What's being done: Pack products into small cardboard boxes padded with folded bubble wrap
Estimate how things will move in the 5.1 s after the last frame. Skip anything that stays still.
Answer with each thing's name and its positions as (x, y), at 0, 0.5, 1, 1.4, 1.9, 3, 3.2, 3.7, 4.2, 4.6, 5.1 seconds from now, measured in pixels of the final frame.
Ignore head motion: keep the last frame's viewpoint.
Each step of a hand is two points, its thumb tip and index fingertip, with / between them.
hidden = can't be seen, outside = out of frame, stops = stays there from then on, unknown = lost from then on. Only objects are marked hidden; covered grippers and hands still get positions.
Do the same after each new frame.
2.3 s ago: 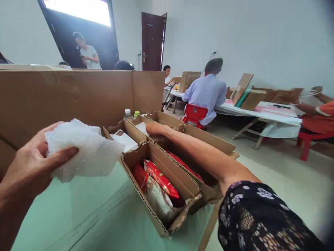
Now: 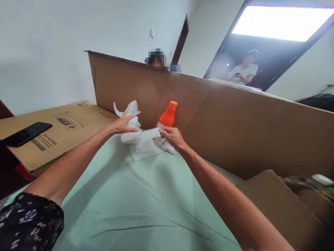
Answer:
small cardboard box with red snack packets: outside outside outside outside outside outside outside (177, 229) (171, 196) stops
bunch of bubble wrap pieces: (129, 122) (129, 131) (143, 148) (179, 156) (180, 155) (183, 151) stops
curled bubble wrap piece: (150, 135) (152, 144) (138, 163) (183, 186) hidden (190, 186) (190, 186) hidden hidden hidden hidden
folded bubble wrap piece: (170, 145) (170, 145) (170, 145) (188, 159) (205, 158) stops
left hand: (138, 130)/(134, 115) (120, 137)/(117, 126) (140, 148)/(139, 145) (177, 159)/(176, 151) (171, 169)/(174, 157) (136, 236)/(145, 214) (133, 225)/(140, 194) (121, 223)/(121, 188) (143, 209)/(140, 193) (140, 210)/(140, 190) (141, 200)/(141, 189)
right hand: (162, 131)/(158, 133) (160, 154)/(163, 145) (152, 165)/(153, 151) (191, 170)/(193, 156) (177, 175)/(179, 166) outside outside outside (184, 239)/(188, 220) (182, 243)/(184, 222) (182, 243)/(185, 224)

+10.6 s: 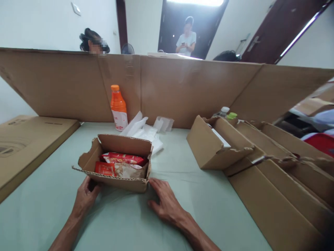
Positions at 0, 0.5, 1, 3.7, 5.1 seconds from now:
small cardboard box with red snack packets: (119, 165) (116, 167) (115, 157) (106, 153) hidden
left hand: (101, 182)/(99, 178) (98, 186)/(93, 195) (102, 180)/(98, 178) (95, 171)/(89, 172) unknown

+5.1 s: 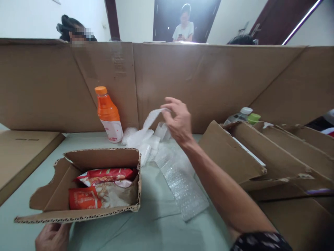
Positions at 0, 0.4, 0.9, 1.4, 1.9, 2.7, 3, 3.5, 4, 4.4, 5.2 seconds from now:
small cardboard box with red snack packets: hidden (91, 186) (99, 190) (115, 159) stops
long bubble wrap sheet: (150, 122) (172, 220) outside outside (166, 227) (144, 244) (139, 237) (140, 235) (135, 239) outside outside
flat bubble wrap sheet: (185, 188) (185, 188) (185, 188) (185, 188) (186, 190) (166, 184) stops
right hand: (162, 114)/(157, 112) outside (139, 207)/(139, 179) (172, 183)/(169, 169) (188, 167)/(184, 159) outside outside outside outside outside/(144, 243) outside/(147, 245)

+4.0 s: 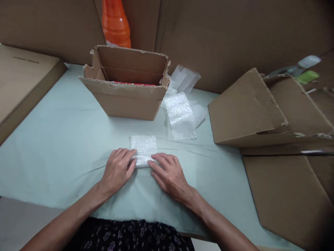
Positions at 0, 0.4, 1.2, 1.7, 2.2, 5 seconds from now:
small cardboard box with red snack packets: (128, 84) (128, 84) (128, 84) (132, 91) (131, 88) hidden
long bubble wrap sheet: (143, 151) (141, 160) (145, 160) (179, 83) hidden hidden
left hand: (134, 159)/(138, 153) (133, 164)/(138, 155) (128, 143)/(134, 130) (113, 111)/(117, 109) (110, 109)/(114, 104) unknown
right hand: (154, 168)/(148, 162) (150, 164)/(147, 158) (153, 163)/(149, 160) (188, 96)/(187, 89) (135, 93)/(135, 101) (86, 120)/(76, 112)

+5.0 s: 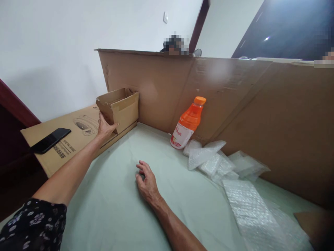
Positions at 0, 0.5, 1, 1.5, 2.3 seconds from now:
small cardboard box with white product: (318, 230) (318, 230) (318, 230) (318, 230) outside
right hand: (138, 177)/(134, 166) (181, 154)/(184, 141) outside outside outside

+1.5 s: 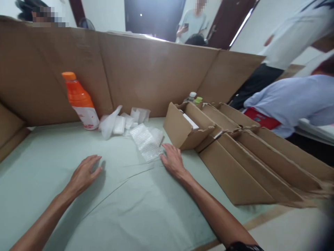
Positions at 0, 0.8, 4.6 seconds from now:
small cardboard box with white product: (187, 126) (187, 125) (85, 157)
left hand: (101, 167)/(102, 159) (138, 159)/(142, 152) (79, 178)/(65, 169)
right hand: (162, 156)/(160, 147) (184, 131)/(190, 121) (126, 165)/(120, 151)

